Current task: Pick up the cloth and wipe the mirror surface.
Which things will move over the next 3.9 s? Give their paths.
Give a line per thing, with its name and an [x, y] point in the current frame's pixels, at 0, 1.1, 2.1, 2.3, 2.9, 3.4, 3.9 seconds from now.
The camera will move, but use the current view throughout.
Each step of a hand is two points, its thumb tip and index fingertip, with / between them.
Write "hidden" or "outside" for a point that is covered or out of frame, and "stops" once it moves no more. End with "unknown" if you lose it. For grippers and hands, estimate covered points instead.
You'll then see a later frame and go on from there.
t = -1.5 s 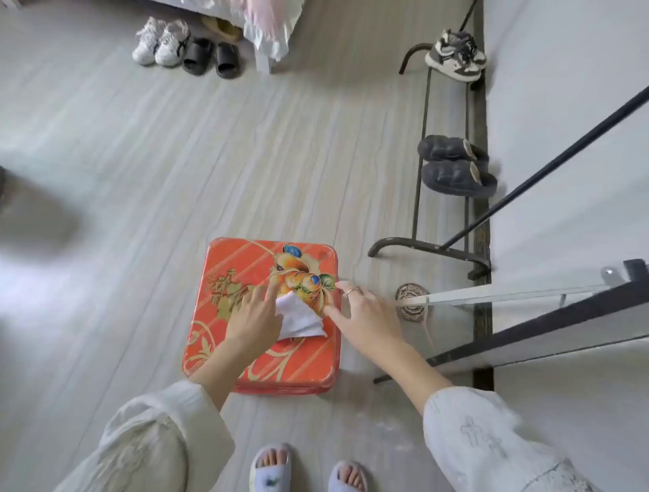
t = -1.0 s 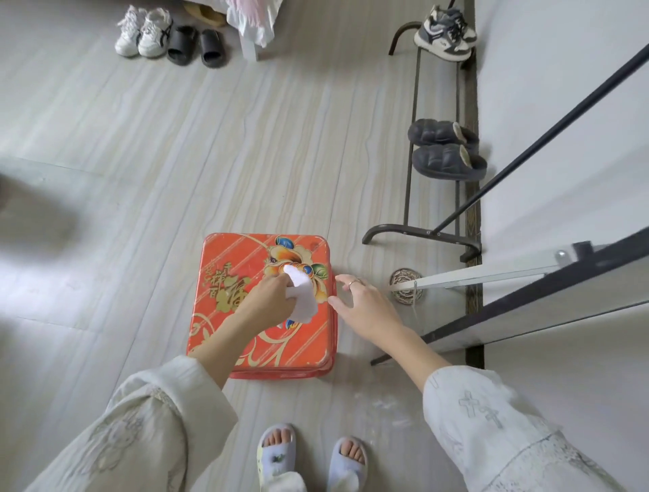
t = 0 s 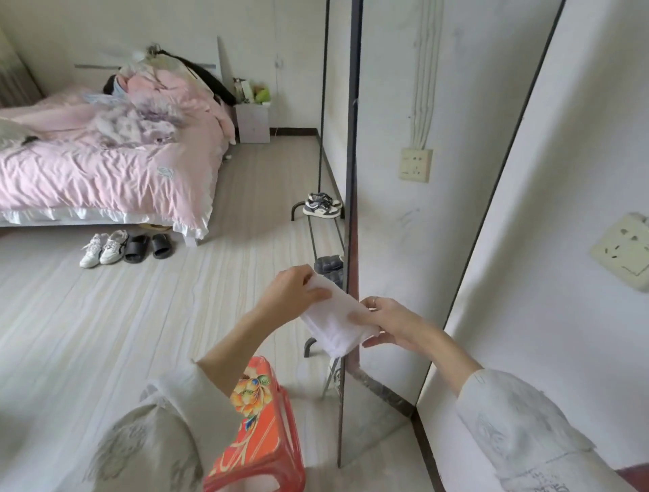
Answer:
white cloth: [336, 318] [444, 172] [429, 2] outside outside [430, 60] outside
left hand: [329, 287]/[311, 290] [432, 168]/[427, 152] outside outside outside outside outside
right hand: [343, 316]/[351, 317] [451, 156]/[445, 157] [437, 11]/outside [404, 11]/outside [409, 3]/outside [423, 66]/[409, 66] outside

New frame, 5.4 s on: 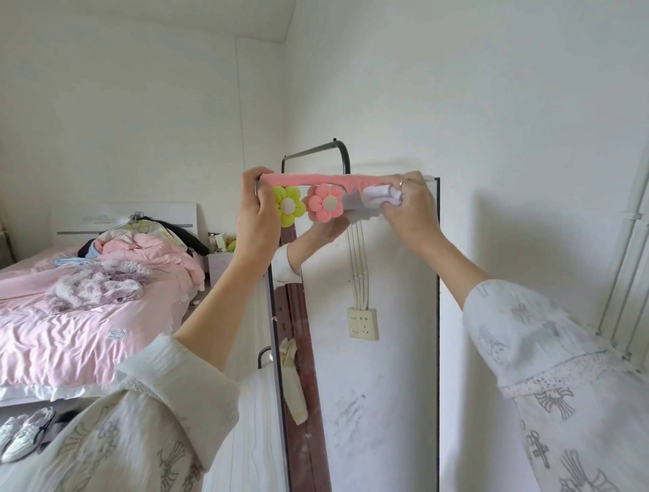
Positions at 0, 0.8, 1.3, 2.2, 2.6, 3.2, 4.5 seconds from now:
white cloth: [380, 196] [404, 209] [351, 264] [392, 261] [403, 196] [430, 210] [406, 270]
left hand: [262, 183]/[275, 175] [280, 176]/[281, 176] [269, 182]/[273, 178] [273, 183]/[277, 176] unknown
right hand: [392, 199]/[380, 182] [405, 215]/[391, 203] [351, 265]/[334, 256] [396, 263]/[380, 264] [404, 202]/[394, 189] [433, 216]/[423, 206] [408, 275]/[405, 266]

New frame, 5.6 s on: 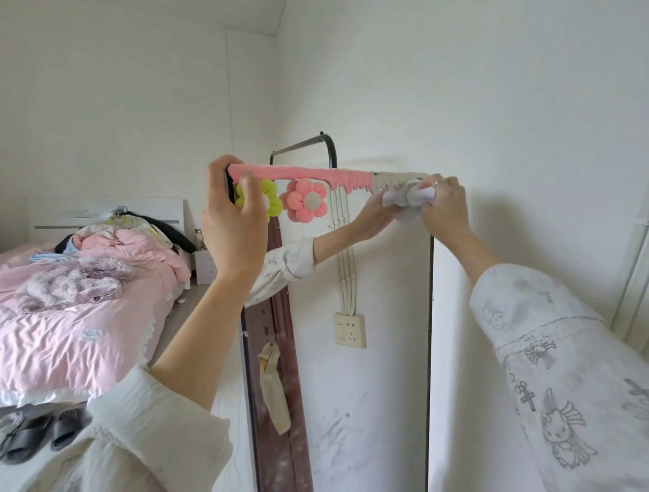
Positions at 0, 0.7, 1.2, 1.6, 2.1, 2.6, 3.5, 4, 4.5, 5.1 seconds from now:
white cloth: [421, 195] [428, 219] [409, 295] [394, 236] [406, 261] [356, 336] [332, 355] [287, 340] [317, 254] [264, 314]
left hand: [240, 179]/[247, 167] [239, 179]/[246, 167] [235, 178]/[242, 168] [235, 180]/[241, 168] [238, 177]/[246, 167] [233, 181]/[240, 169] [233, 174]/[238, 158] [226, 222]/[240, 236] [238, 235]/[243, 259] [241, 243]/[255, 253]
right hand: [434, 202]/[424, 186] [429, 218]/[427, 206] [412, 300]/[408, 290] [395, 239]/[386, 232] [409, 260]/[411, 247] [364, 341]/[348, 324] [336, 355]/[329, 352] [294, 343]/[283, 327] [311, 264]/[319, 241] [260, 310]/[257, 293]

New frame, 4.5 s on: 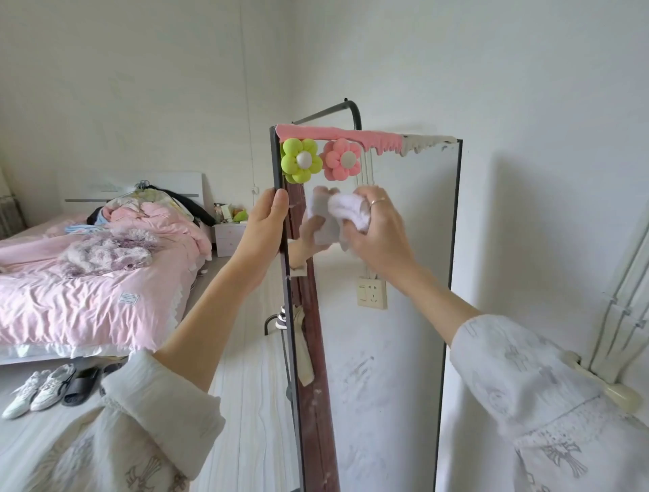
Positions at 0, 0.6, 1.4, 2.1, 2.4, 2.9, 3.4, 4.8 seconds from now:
white cloth: [350, 210] [304, 262] [336, 291] [374, 242] [370, 357] [392, 248] [415, 281] [436, 322]
left hand: [281, 191]/[286, 212] [283, 198]/[296, 208] [279, 220]/[282, 242] [276, 221]/[284, 244] [275, 222]/[284, 245] [274, 223]/[286, 245] [276, 226]/[293, 246] [275, 228]/[293, 247]
right hand: [344, 220]/[352, 198] [300, 257]/[297, 244] [336, 287]/[328, 276] [380, 244]/[375, 235] [374, 360]/[361, 355] [399, 254]/[390, 239] [426, 292]/[415, 274] [448, 327]/[438, 316]

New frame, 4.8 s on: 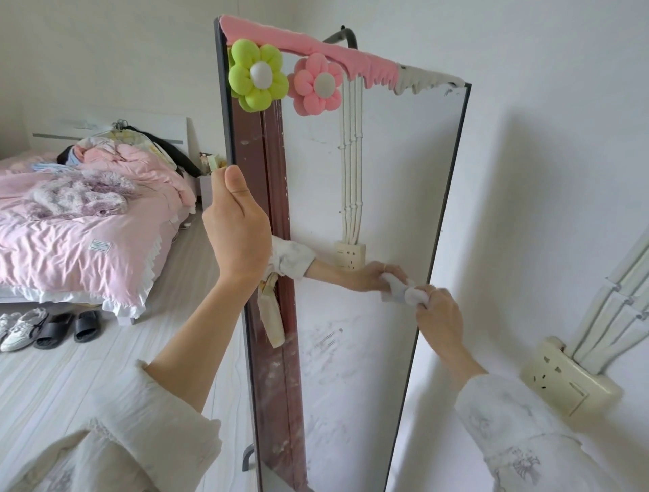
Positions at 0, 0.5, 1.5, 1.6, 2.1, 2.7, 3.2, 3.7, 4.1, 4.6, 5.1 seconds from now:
white cloth: [416, 296] [429, 239] [407, 326] [414, 298] [377, 341] [362, 335] [355, 311] [364, 312] [303, 392] [291, 332] [310, 287]
left hand: [227, 170]/[248, 197] [224, 169]/[246, 196] [220, 213]/[239, 237] [227, 225]/[243, 246] [226, 229]/[242, 254] [232, 232]/[245, 259] [231, 231]/[246, 256] [235, 232]/[252, 247] [231, 232]/[248, 252] [231, 233]/[242, 259] [241, 242]/[239, 275]
right hand: [427, 302]/[419, 290] [436, 250]/[435, 237] [409, 324]/[405, 316] [419, 303]/[417, 292] [390, 350]/[375, 334] [367, 342]/[361, 328] [359, 319]/[353, 304] [361, 309]/[365, 306] [313, 388]/[301, 374] [292, 334]/[292, 325] [317, 294]/[319, 274]

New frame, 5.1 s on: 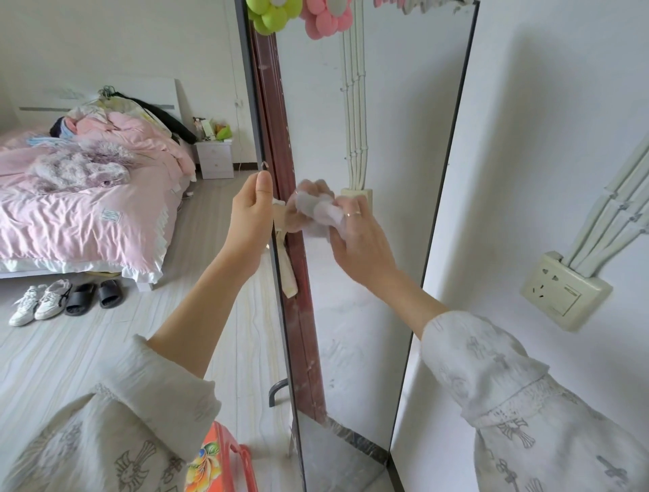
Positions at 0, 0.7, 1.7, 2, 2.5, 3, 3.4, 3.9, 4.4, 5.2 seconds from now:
white cloth: [329, 214] [296, 268] [314, 275] [314, 348] [346, 284] [374, 259] [358, 307] [396, 244] [403, 283] [418, 269]
left hand: [264, 172]/[265, 200] [264, 184]/[268, 212] [266, 219]/[276, 236] [266, 220]/[275, 238] [267, 219]/[276, 236] [267, 219]/[277, 235] [266, 219]/[278, 237] [268, 220]/[281, 234] [268, 223]/[283, 235] [265, 223]/[282, 239]
right hand: [335, 219]/[336, 202] [309, 278]/[300, 266] [325, 285]/[319, 273] [329, 353]/[321, 345] [358, 294]/[349, 281] [384, 272]/[382, 254] [371, 320]/[361, 301] [404, 257]/[401, 241] [412, 291]/[408, 278] [424, 278]/[424, 265]

